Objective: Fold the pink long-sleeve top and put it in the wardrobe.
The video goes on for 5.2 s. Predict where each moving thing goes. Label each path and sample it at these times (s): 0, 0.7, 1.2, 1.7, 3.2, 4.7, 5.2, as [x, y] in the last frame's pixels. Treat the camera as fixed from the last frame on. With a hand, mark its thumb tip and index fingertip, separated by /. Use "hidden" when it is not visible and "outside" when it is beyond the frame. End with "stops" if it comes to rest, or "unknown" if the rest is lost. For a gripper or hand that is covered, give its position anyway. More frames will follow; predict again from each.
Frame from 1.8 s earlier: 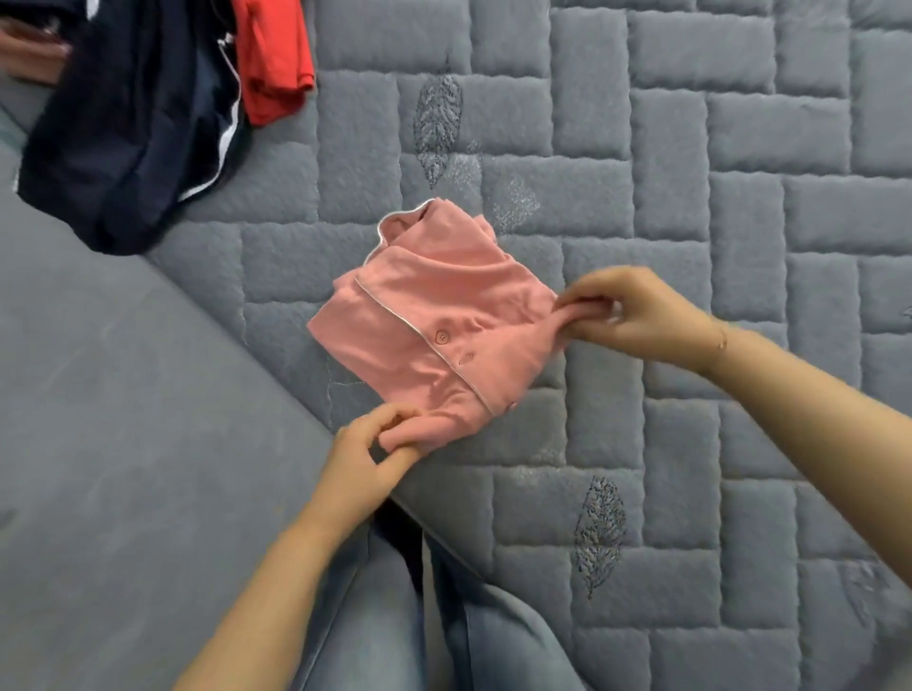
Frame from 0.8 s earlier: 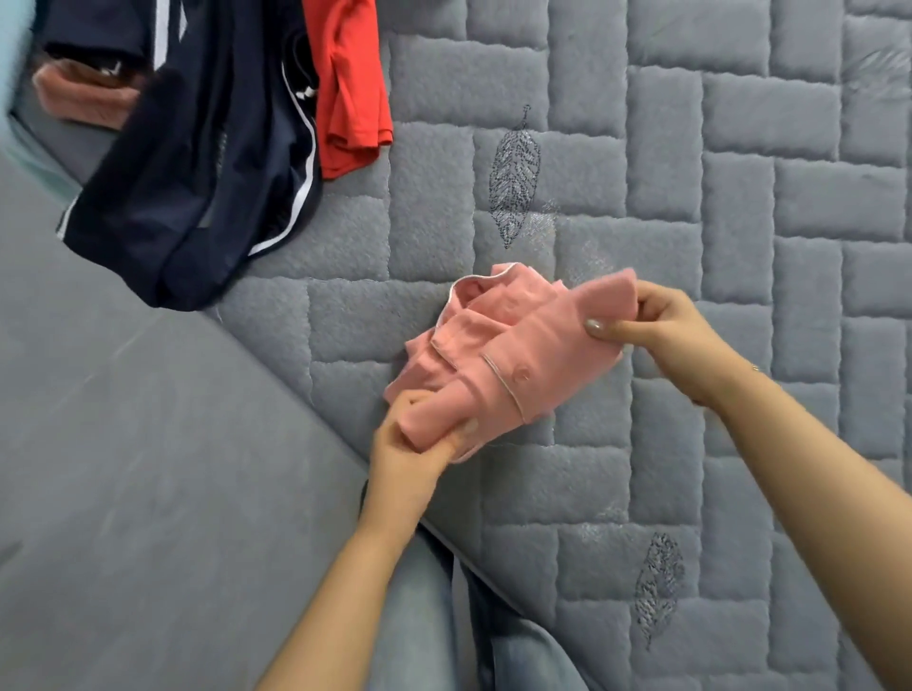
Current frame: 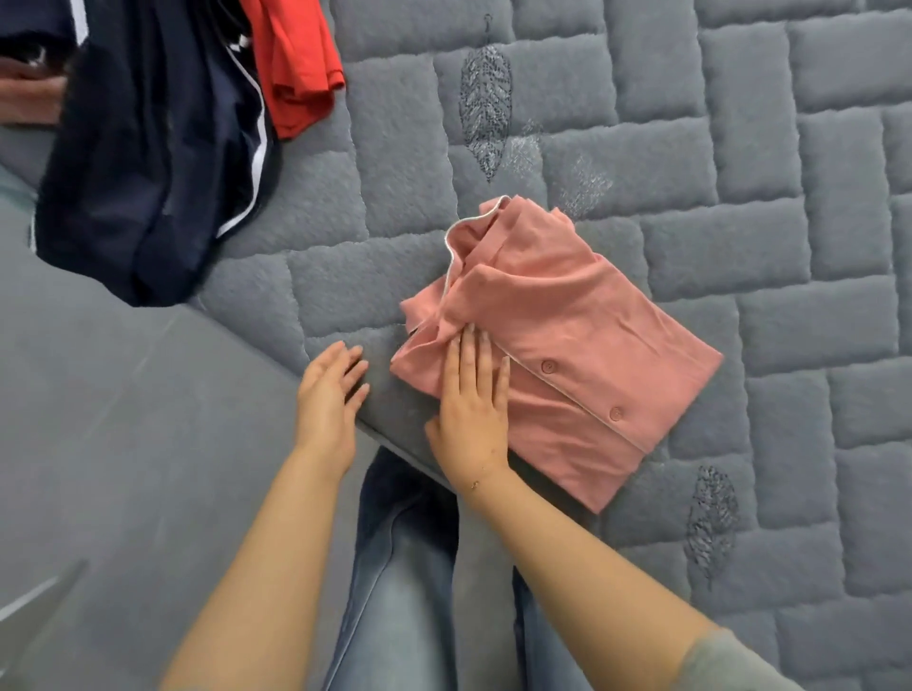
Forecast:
pink long-sleeve top: [553, 349] [563, 346] [584, 401] [571, 312] [580, 331] hidden hidden
left hand: [348, 352]/[347, 342] [331, 330]/[347, 325] [426, 347]/[460, 312] [466, 354]/[450, 352] [552, 233]/[536, 234] unknown
right hand: [432, 419]/[460, 338] [483, 356]/[482, 304] [739, 348]/[679, 332] [637, 404]/[631, 399] [656, 235]/[653, 257] unknown

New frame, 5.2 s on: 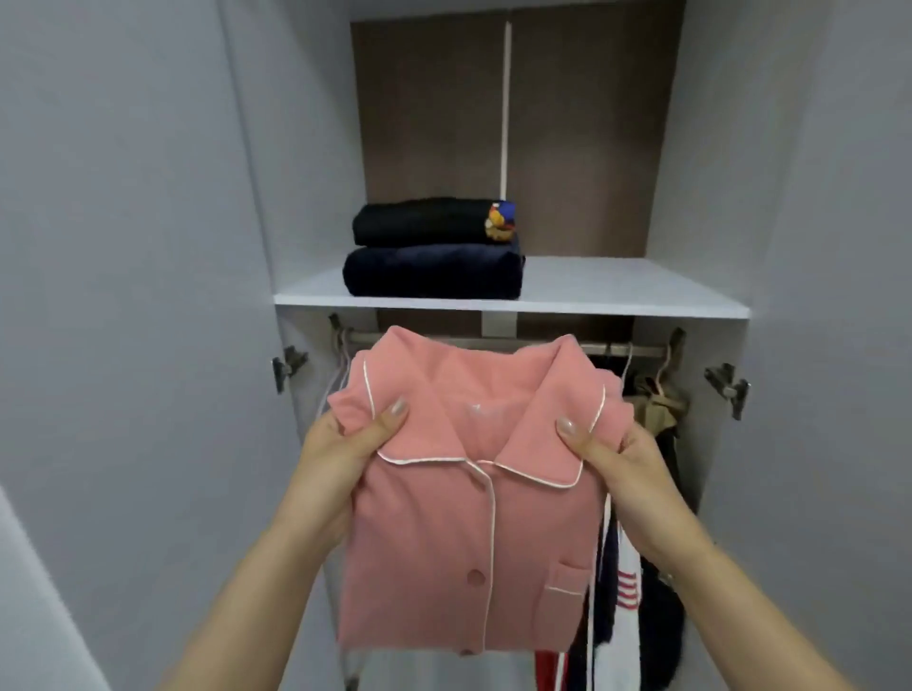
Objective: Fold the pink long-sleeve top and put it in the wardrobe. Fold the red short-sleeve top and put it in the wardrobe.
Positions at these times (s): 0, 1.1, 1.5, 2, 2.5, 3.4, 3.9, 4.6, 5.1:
pink long-sleeve top: [477, 492] [452, 202] [446, 196] [446, 191] [426, 188] hidden hidden hidden hidden
left hand: [405, 403]/[408, 393] [419, 149]/[413, 152] [408, 196]/[412, 181] [384, 186]/[386, 181] [351, 204]/[355, 198] outside unknown
right hand: [561, 422]/[552, 399] [484, 158]/[482, 164] [482, 194]/[470, 195] [495, 192]/[497, 181] [528, 219]/[521, 207] outside unknown

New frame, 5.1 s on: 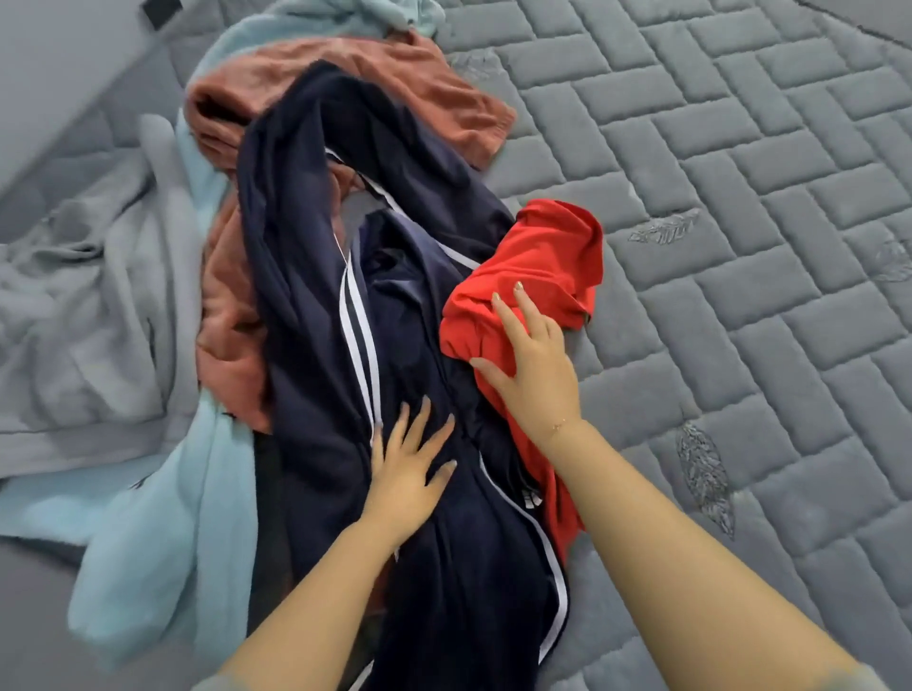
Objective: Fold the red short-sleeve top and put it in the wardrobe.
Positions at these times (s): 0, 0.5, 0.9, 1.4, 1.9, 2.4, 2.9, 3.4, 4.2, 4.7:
red short-sleeve polo top: [527, 313] [640, 418] [806, 622] [883, 671] [779, 689] outside outside outside hidden outside
left hand: [454, 456]/[449, 407] [501, 450]/[488, 405] [800, 597]/[768, 540] [823, 611]/[758, 584] [671, 619]/[676, 636] [734, 665]/[714, 648] [740, 690]/[704, 637] outside/[889, 620] unknown
right hand: [477, 357]/[496, 299] [718, 443]/[693, 438] outside outside outside [755, 667]/[735, 650] [769, 668]/[762, 652] outside unknown

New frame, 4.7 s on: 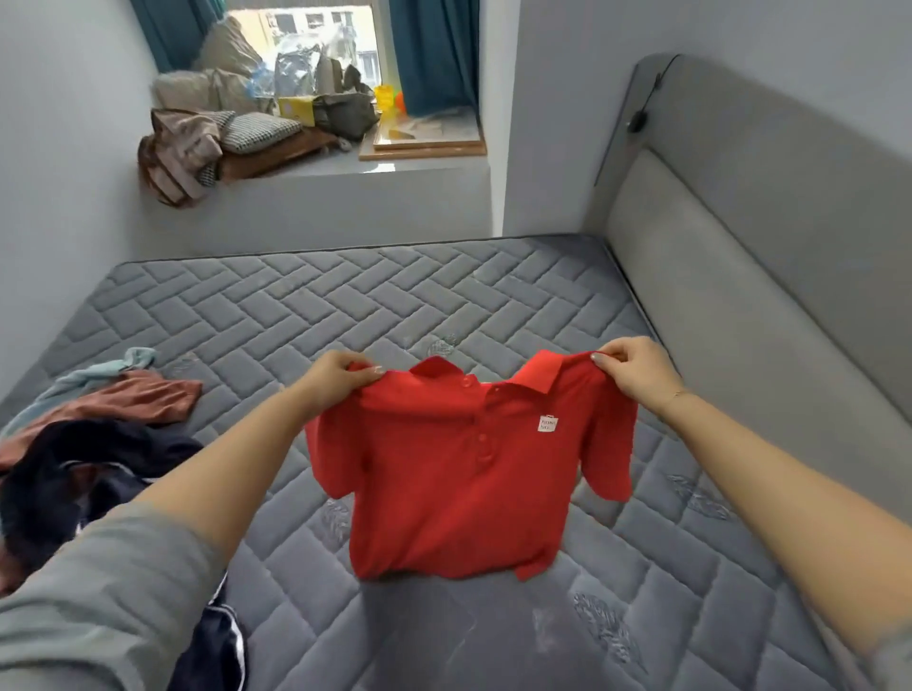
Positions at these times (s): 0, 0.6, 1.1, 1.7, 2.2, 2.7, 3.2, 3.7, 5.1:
red short-sleeve polo top: [463, 470] [492, 408] [440, 519] [416, 540] [429, 541] [437, 540] [445, 537] [431, 519] [446, 550]
left hand: [382, 375]/[382, 383] [368, 362]/[374, 372] [319, 560]/[325, 562] [287, 619]/[289, 612] [331, 682]/[315, 689] [417, 673]/[411, 684] outside [364, 651]/[366, 656] outside
right hand: [594, 358]/[594, 362] [556, 436]/[560, 446] [418, 667]/[413, 656] outside [470, 638]/[458, 628] [532, 528]/[528, 528] [574, 494]/[576, 496] [539, 450]/[531, 456] [549, 565]/[548, 567]

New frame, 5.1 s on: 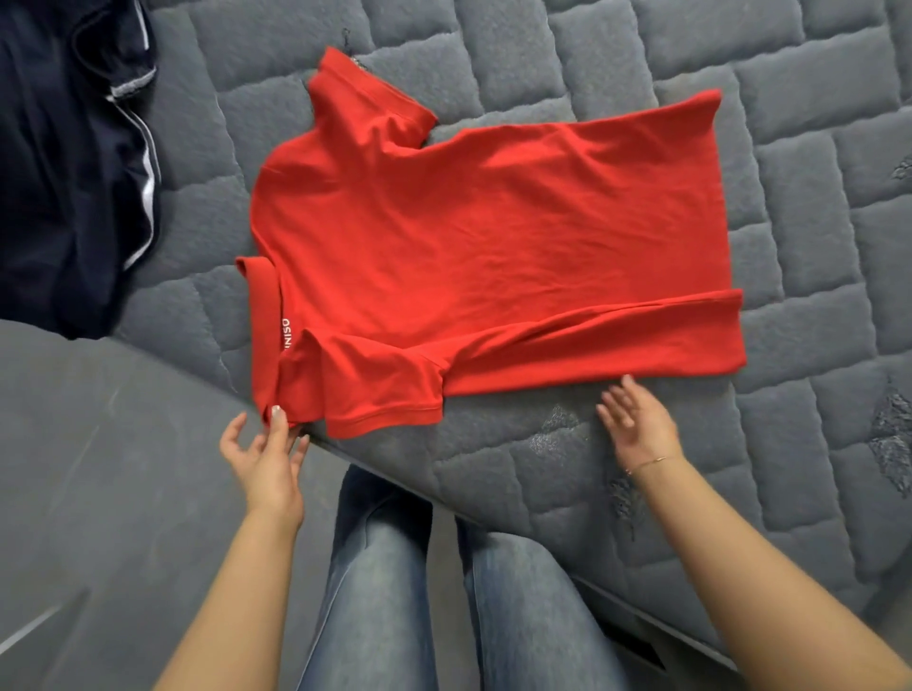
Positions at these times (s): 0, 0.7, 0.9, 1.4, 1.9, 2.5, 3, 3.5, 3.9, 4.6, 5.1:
red short-sleeve polo top: [492, 264] [487, 261] [480, 262] [483, 257] [483, 255] [506, 251] [508, 242] [508, 242] [499, 240] [489, 299] [495, 294]
left hand: [280, 409]/[255, 413] [289, 397]/[282, 395] [348, 372]/[325, 369] [333, 347]/[321, 300] [496, 348]/[505, 315] [493, 301]/[488, 298] [550, 340]/[548, 294] [532, 203]/[534, 170] [489, 161]/[471, 146] [496, 301]/[502, 296] [543, 289]/[542, 232]
right hand: [617, 379]/[612, 378] [416, 394]/[429, 383] [412, 367]/[425, 359] [415, 363]/[433, 343] [587, 359]/[578, 320] [693, 262]/[690, 260] [662, 321]/[679, 276] [679, 222]/[662, 187] [669, 145]/[655, 127] [716, 283]/[699, 272] [617, 273]/[629, 227]

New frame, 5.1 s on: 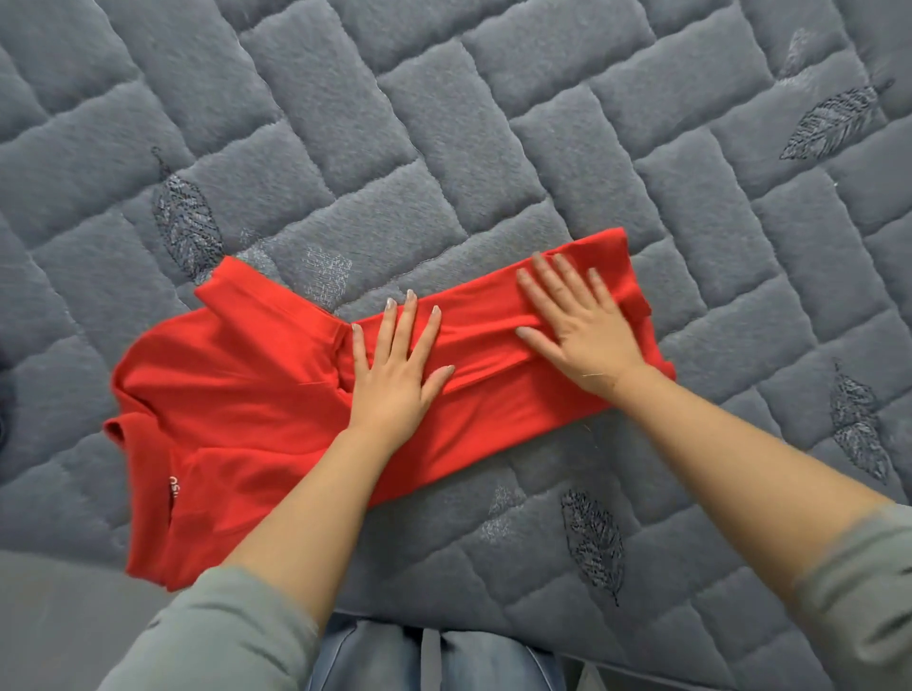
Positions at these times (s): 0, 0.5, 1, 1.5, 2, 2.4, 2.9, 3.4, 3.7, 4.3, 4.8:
red short-sleeve polo top: [392, 399] [392, 399] [358, 406] [382, 402] [380, 407] [374, 413] [366, 416] [370, 413] [378, 409] [386, 410] [410, 400]
left hand: [450, 369]/[433, 310] [290, 332]/[292, 305] [213, 310]/[207, 315] [172, 488]/[175, 452] [115, 486]/[101, 491] [203, 501]/[214, 446] [200, 517]/[216, 496] [204, 469]/[191, 497] [200, 476]/[185, 474] [374, 388]/[361, 342] [471, 300]/[457, 293]
right hand: [523, 333]/[526, 278] [444, 343]/[440, 321] [277, 345]/[286, 331] [305, 456]/[295, 442] [322, 468]/[303, 460] [300, 462]/[290, 449] [284, 437]/[276, 430] [286, 398]/[317, 355] [357, 430]/[367, 426] [495, 361]/[477, 317] [607, 243]/[620, 242]

